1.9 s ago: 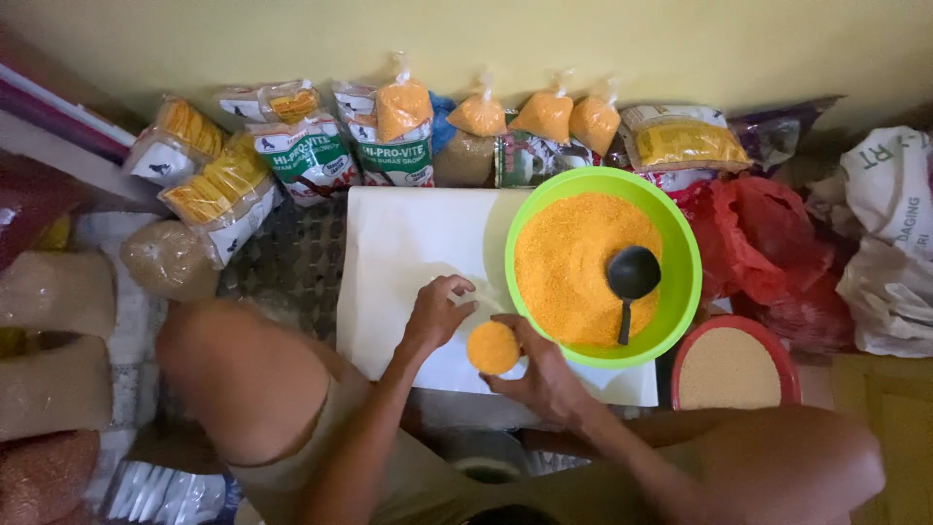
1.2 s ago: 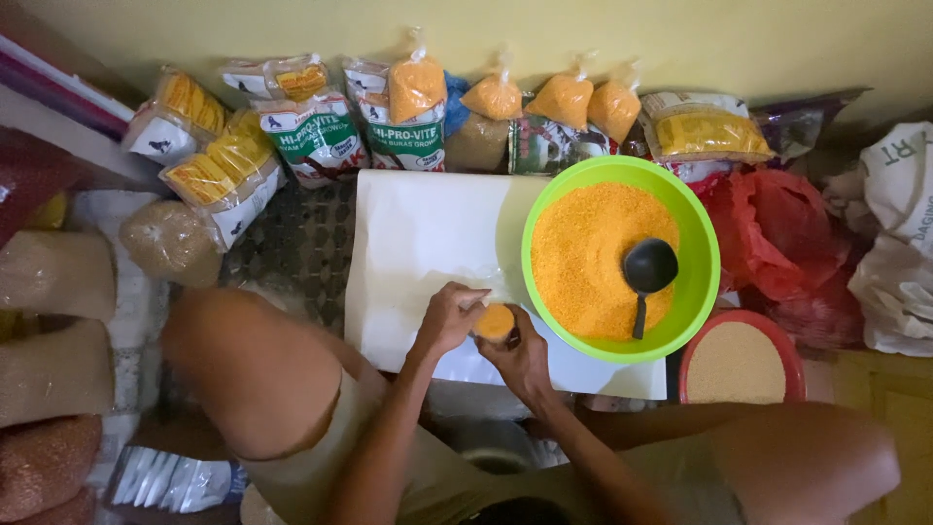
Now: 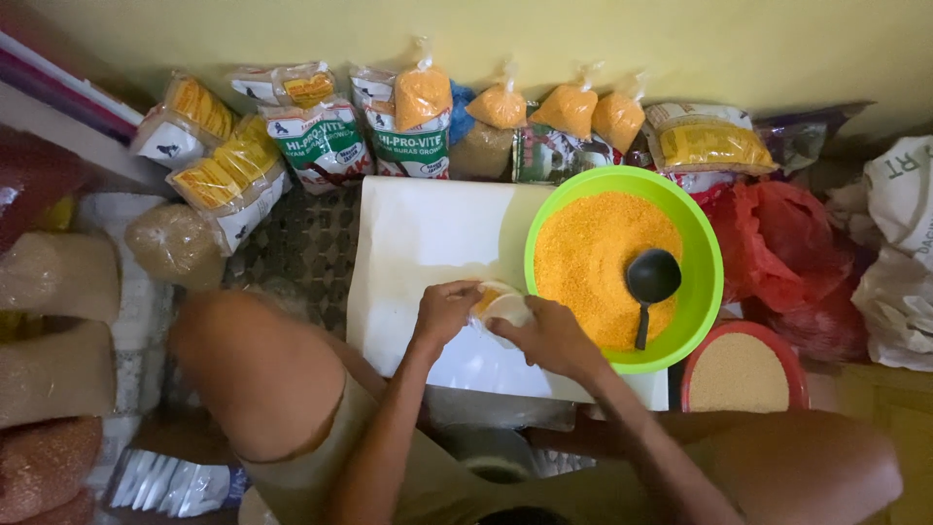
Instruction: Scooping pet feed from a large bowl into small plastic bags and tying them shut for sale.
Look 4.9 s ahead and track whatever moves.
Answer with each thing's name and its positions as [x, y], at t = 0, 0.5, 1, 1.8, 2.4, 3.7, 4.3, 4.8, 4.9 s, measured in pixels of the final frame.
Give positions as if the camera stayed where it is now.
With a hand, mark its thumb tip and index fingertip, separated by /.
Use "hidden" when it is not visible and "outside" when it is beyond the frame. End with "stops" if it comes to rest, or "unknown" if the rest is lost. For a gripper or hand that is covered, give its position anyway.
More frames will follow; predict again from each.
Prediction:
small clear plastic cup: [503, 309] [579, 290] [589, 253] [585, 263] [596, 256] [601, 247] [608, 261] stops
black plastic scoop: [652, 279] [652, 279] [652, 277] [623, 247] [646, 244] [646, 267] [638, 251] [633, 258] [634, 258]
small open clear plastic bag: [483, 299] [536, 297] [539, 282] stops
left hand: [486, 291]/[484, 283] [522, 271]/[523, 271] [588, 223]/[590, 247] [578, 238]/[580, 255] [586, 240]/[589, 250] [586, 240]/[592, 250] [592, 255]/[596, 268] stops
right hand: [481, 326]/[515, 327] [561, 323]/[590, 258] [654, 311]/[655, 319] [643, 275]/[646, 270] [669, 277]/[667, 272] [665, 295]/[669, 290] [664, 293]/[663, 276] stops

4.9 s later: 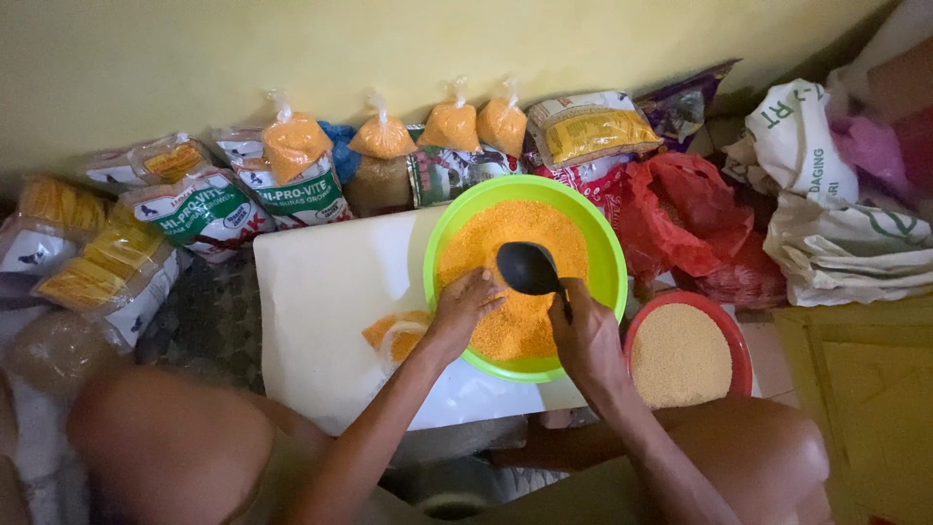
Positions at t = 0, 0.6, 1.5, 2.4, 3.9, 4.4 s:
small clear plastic cup: [504, 276] [513, 271] [511, 270] [514, 272] [541, 282] [542, 283]
black plastic scoop: [528, 268] [553, 253] [554, 258] [561, 250] [575, 276] [575, 276]
left hand: [489, 271]/[495, 278] [497, 282]/[499, 277] [493, 276]/[500, 276] [495, 278]/[502, 282] [500, 283]/[493, 251] [473, 282]/[471, 258]
right hand: [562, 299]/[555, 285] [582, 288]/[578, 279] [587, 291]/[579, 286] [590, 284]/[586, 273] [520, 301]/[545, 254] [526, 303]/[551, 259]

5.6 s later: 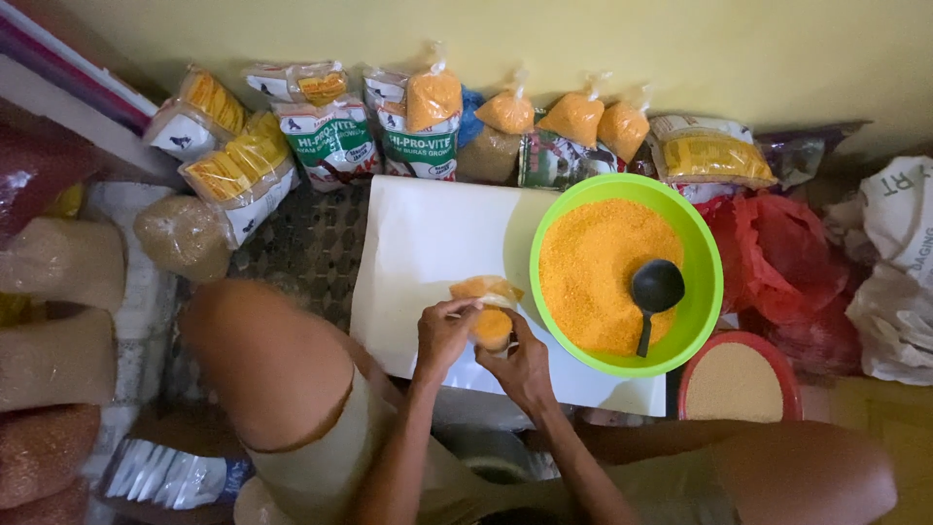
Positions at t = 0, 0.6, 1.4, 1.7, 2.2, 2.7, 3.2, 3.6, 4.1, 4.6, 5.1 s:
small clear plastic cup: [493, 328] [487, 301] [596, 299] [599, 296] [587, 258] [588, 262] [602, 258] [618, 266] [605, 254] [607, 255] [614, 272]
black plastic scoop: [656, 289] [656, 289] [656, 289] [656, 289] [646, 282] [627, 245] [642, 248] [646, 253] [663, 248] [636, 270] [645, 259]
small open clear plastic bag: [484, 293] [483, 283] [513, 297] [550, 279] stops
left hand: [482, 307]/[478, 302] [478, 285]/[476, 283] [492, 281]/[478, 278] [596, 267]/[601, 292] [586, 234]/[587, 252] [583, 243]/[581, 259] [594, 246]/[593, 253] [607, 255]/[609, 260] [587, 243]/[593, 258] [595, 239]/[600, 251] [604, 259]/[604, 268]
right hand: [476, 350]/[499, 313] [463, 311]/[506, 300] [578, 327]/[606, 271] [587, 327]/[609, 265] [647, 322]/[648, 331] [650, 274]/[647, 262] [668, 275]/[665, 267] [678, 287]/[672, 280] [682, 294]/[687, 272] [655, 296]/[657, 292] [671, 297]/[669, 282]

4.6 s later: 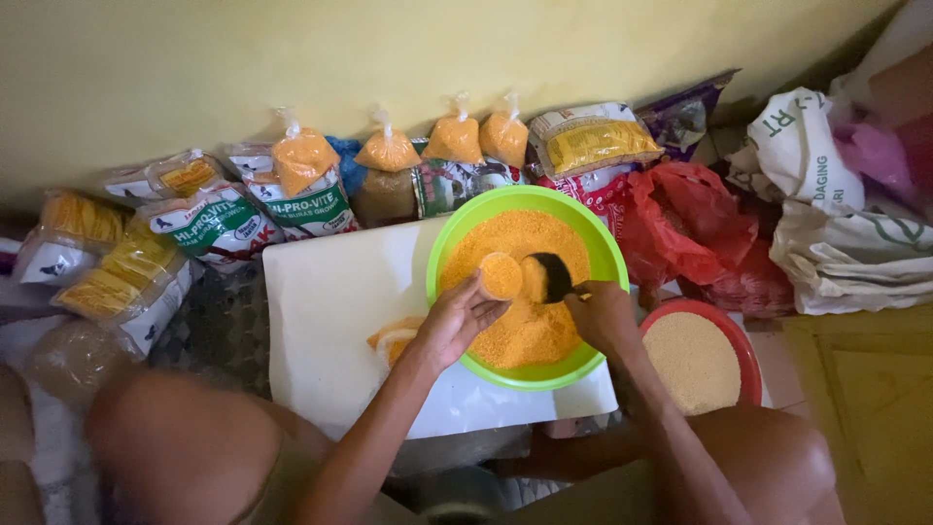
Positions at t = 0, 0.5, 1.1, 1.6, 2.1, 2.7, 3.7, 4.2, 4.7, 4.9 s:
small clear plastic cup: [499, 277] [514, 290] [507, 283] [516, 292] stops
black plastic scoop: [547, 277] [530, 275] [547, 254] [542, 271] [546, 265] [549, 273] [560, 262] [553, 264] [560, 291] [565, 287]
left hand: [480, 266]/[494, 274] [498, 281]/[506, 287] [484, 269]/[499, 290] [494, 275]/[506, 290] [500, 280]/[511, 291] [494, 276]/[505, 289] stops
right hand: [567, 299]/[572, 294] [558, 309]/[556, 293] [574, 303]/[570, 277] [574, 304]/[570, 287] [576, 301]/[571, 286] [580, 308]/[577, 296] [589, 300]/[586, 286] [581, 298]/[580, 285] [584, 320]/[592, 317] [576, 322]/[592, 320]

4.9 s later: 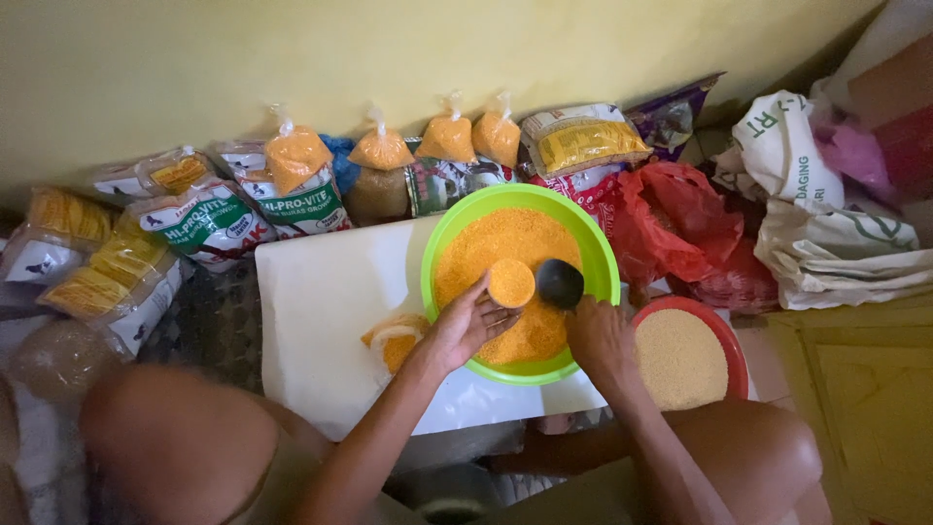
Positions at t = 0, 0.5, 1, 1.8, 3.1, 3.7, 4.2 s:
small clear plastic cup: [510, 284] [525, 294] [534, 293] [400, 388] [424, 335] [462, 338] [459, 325]
left hand: [486, 268]/[505, 284] [497, 281]/[517, 297] [480, 284]/[479, 264] [383, 353]/[386, 348] [379, 352]/[380, 351] [389, 338]/[386, 343] [432, 288]/[470, 302]
right hand: [569, 318]/[585, 316] [515, 318]/[529, 264] [521, 317]/[545, 268] [388, 422]/[406, 367] [406, 343]/[423, 325] [455, 355]/[461, 312] [447, 359]/[469, 294]

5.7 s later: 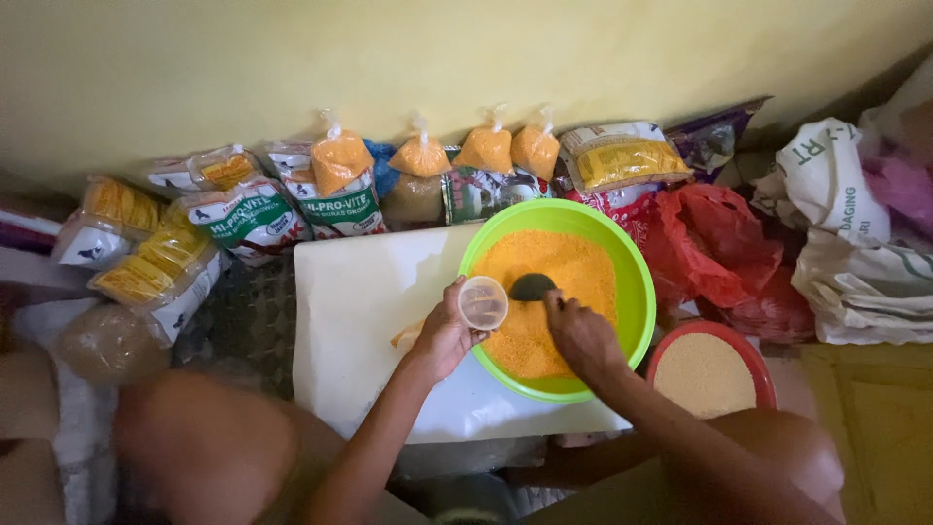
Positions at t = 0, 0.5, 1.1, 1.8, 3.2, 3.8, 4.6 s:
small clear plastic cup: [481, 303] [503, 303] [539, 295] [531, 290] [536, 292] [540, 303] [538, 305]
black plastic scoop: [534, 289] [552, 297] [573, 278] [578, 267] [579, 267] [578, 277] [556, 294]
left hand: [461, 274]/[489, 294] [485, 279]/[502, 292] [516, 280]/[532, 294] [506, 271]/[527, 291] [511, 278]/[531, 299] [520, 284]/[534, 311] [523, 286]/[533, 308]
right hand: [562, 315]/[560, 297] [573, 310]/[574, 309] [597, 308]/[596, 302] [604, 309]/[602, 290] [602, 309]/[602, 290] [613, 312]/[608, 300] [589, 324]/[583, 315]

